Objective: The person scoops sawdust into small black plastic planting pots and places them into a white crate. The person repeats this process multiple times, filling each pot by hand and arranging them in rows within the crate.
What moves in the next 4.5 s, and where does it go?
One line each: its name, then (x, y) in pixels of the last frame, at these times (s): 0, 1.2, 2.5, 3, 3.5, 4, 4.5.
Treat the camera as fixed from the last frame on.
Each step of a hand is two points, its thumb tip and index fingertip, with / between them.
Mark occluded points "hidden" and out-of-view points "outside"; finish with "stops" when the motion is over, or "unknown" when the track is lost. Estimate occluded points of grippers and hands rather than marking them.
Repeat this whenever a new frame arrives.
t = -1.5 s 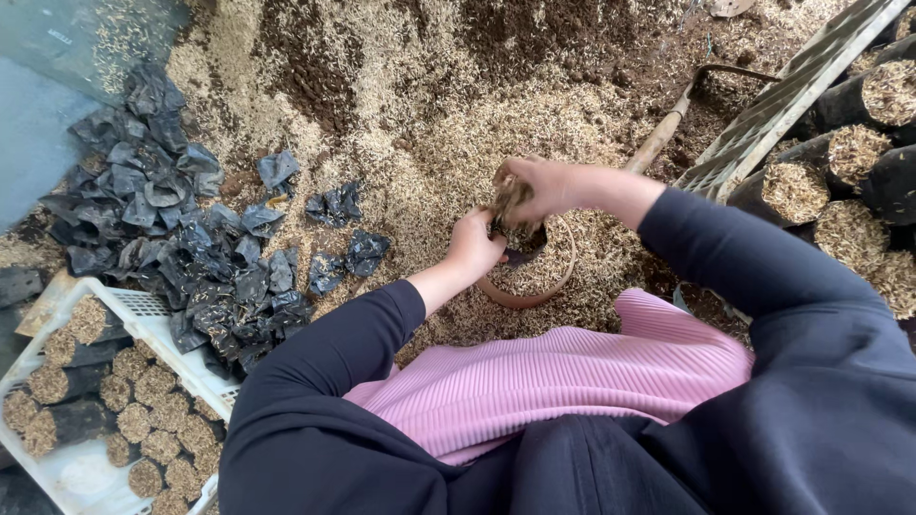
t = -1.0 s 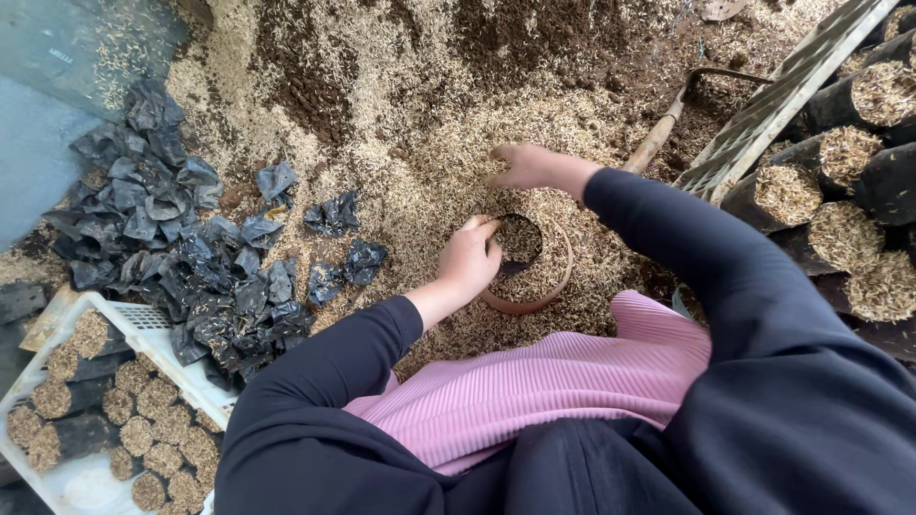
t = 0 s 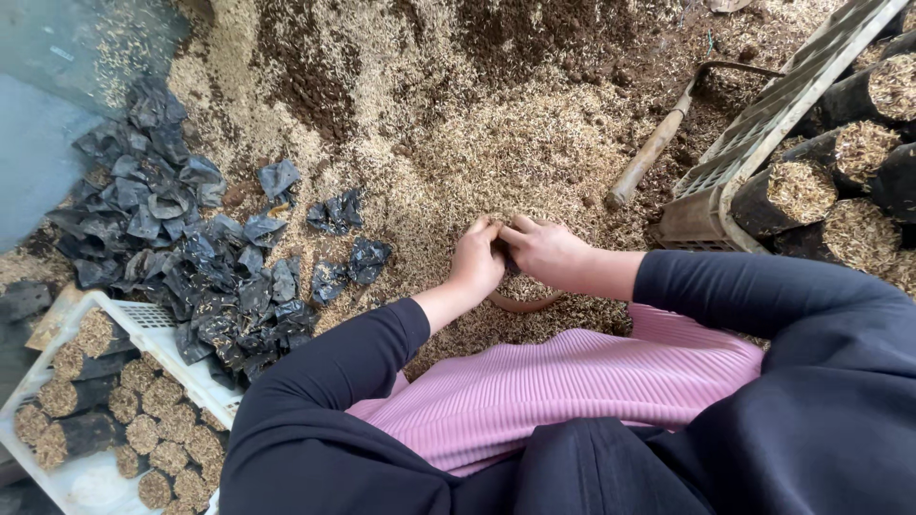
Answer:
small black plastic planting pot: (508, 253) (516, 230) (517, 249) (499, 253) (505, 247) (515, 251) (499, 255)
left hand: (495, 247)/(499, 226) (500, 223)/(501, 210) (505, 235)/(501, 226) (486, 234)/(483, 235) (483, 238)/(476, 232) (491, 238)/(486, 233) (484, 231)/(483, 235)
right hand: (532, 263)/(518, 250) (528, 239)/(524, 220) (546, 230)/(542, 213) (523, 271)/(511, 262) (506, 205)/(502, 188) (515, 232)/(497, 223) (530, 276)/(512, 264)

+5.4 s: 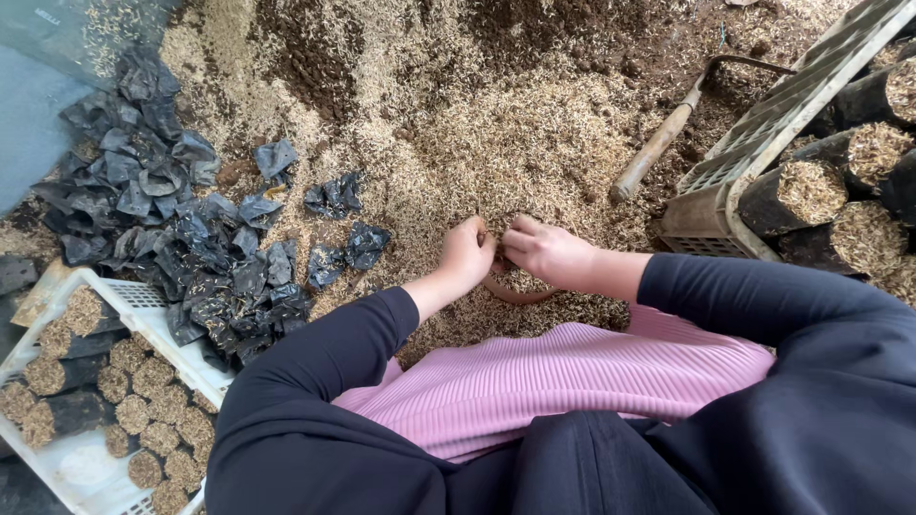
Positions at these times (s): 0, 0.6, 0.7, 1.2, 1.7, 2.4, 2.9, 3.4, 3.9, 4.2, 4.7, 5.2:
small black plastic planting pot: (501, 250) (516, 239) (516, 235) (507, 243) (515, 237) (500, 249) (498, 245) (515, 242) (516, 243) (509, 241) (505, 242) (502, 241)
left hand: (489, 235)/(486, 243) (500, 273)/(506, 250) (490, 264)/(502, 249) (494, 262)/(495, 261) (498, 251)/(493, 246) (489, 228)/(486, 230) (486, 235)/(482, 240) (502, 274)/(506, 257) (496, 266)/(502, 251) (486, 263)/(492, 258) stops
right hand: (524, 255)/(510, 250) (554, 251)/(541, 229) (551, 237)/(543, 225) (525, 258)/(517, 254) (509, 192)/(506, 177) (524, 269)/(508, 261) (520, 252)/(506, 247) (548, 244)/(524, 214) (555, 267)/(537, 257) (538, 241)/(521, 230) (523, 242)/(505, 238) (514, 250)/(504, 245)

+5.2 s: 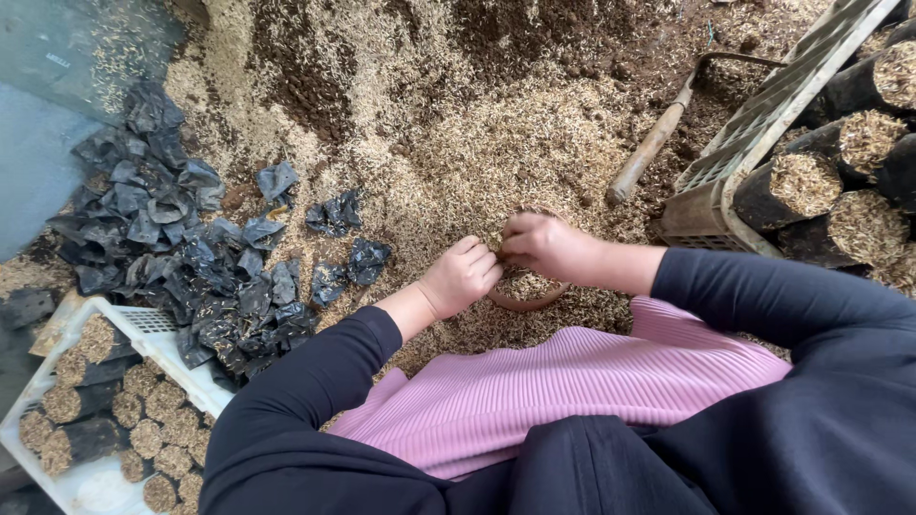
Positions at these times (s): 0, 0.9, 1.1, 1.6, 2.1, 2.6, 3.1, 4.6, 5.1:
left hand: (491, 274)/(490, 272) (494, 281)/(493, 284) (498, 281)/(501, 279) (489, 269)/(492, 269) (491, 266)/(498, 265) (505, 272)/(507, 268) (494, 270)/(495, 269) (411, 195)/(393, 185) (328, 230)/(311, 235)
right hand: (516, 258)/(505, 254) (522, 259)/(507, 258) (535, 249)/(513, 252) (519, 250)/(511, 243) (522, 244)/(511, 238) (533, 255)/(523, 254) (521, 268)/(518, 261) unknown

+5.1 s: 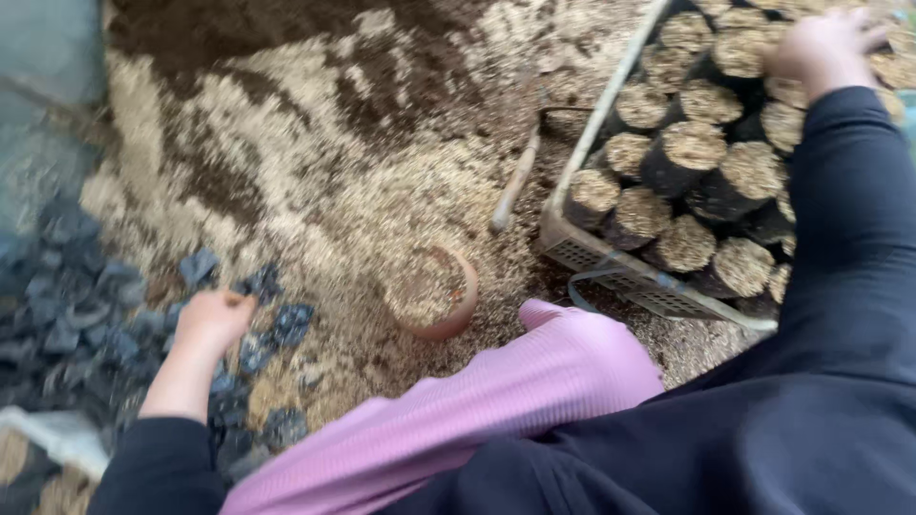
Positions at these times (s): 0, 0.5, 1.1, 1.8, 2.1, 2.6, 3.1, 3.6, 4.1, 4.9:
small black plastic planting pot: (291, 325) (291, 325) (304, 306) (335, 231) (346, 228) (349, 223) (359, 229) (366, 240) (339, 244) (422, 267)
left hand: (255, 299)/(241, 308) (249, 315)/(237, 318) (322, 312)/(314, 304) (346, 237)/(328, 221) (357, 228)/(347, 232) (372, 230)/(347, 218) (380, 242)/(361, 241) (365, 243)/(365, 241) (336, 248)/(339, 226) (410, 266)/(412, 261)

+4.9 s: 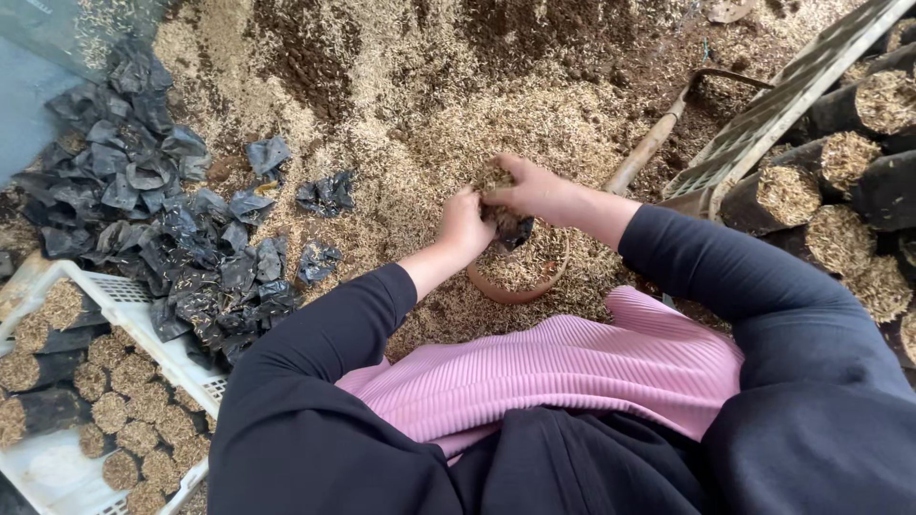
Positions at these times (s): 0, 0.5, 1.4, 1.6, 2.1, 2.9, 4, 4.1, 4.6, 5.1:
small black plastic planting pot: (510, 227) (509, 230) (511, 229) (507, 233) (503, 234) (503, 228) (508, 234) (507, 233) (501, 235) (484, 238)
right hand: (493, 204)/(483, 174) (522, 199)/(513, 211) (508, 194)/(499, 185) (523, 223)/(505, 188) (526, 219)/(523, 230) (503, 177)/(498, 165) (504, 174)/(506, 157) (495, 191)/(499, 164) (508, 213)/(497, 194) (509, 248)/(503, 246)

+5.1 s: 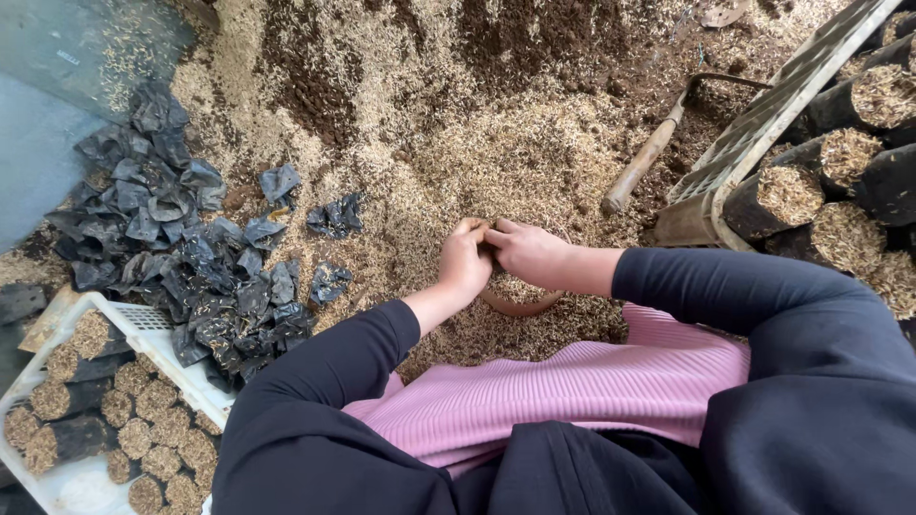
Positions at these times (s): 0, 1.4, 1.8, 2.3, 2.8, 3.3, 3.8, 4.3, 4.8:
small black plastic planting pot: (491, 250) (499, 253) (497, 259) (510, 247) (508, 250) (502, 250) (496, 261) (495, 255) (511, 250)
left hand: (487, 247)/(492, 232) (488, 232)/(488, 234) (486, 235)/(486, 237) (504, 275)/(500, 262) (510, 224)/(501, 218) (483, 237)/(485, 239) (485, 239)/(482, 246) (487, 238)/(484, 251) (491, 244)/(484, 257)
right hand: (517, 260)/(510, 257) (520, 253)/(508, 249) (519, 266)/(509, 261) (526, 197)/(538, 192) (523, 206)/(514, 197) (509, 242)/(498, 233) (521, 266)/(501, 258) (508, 259)/(495, 256) (539, 226)/(517, 223)

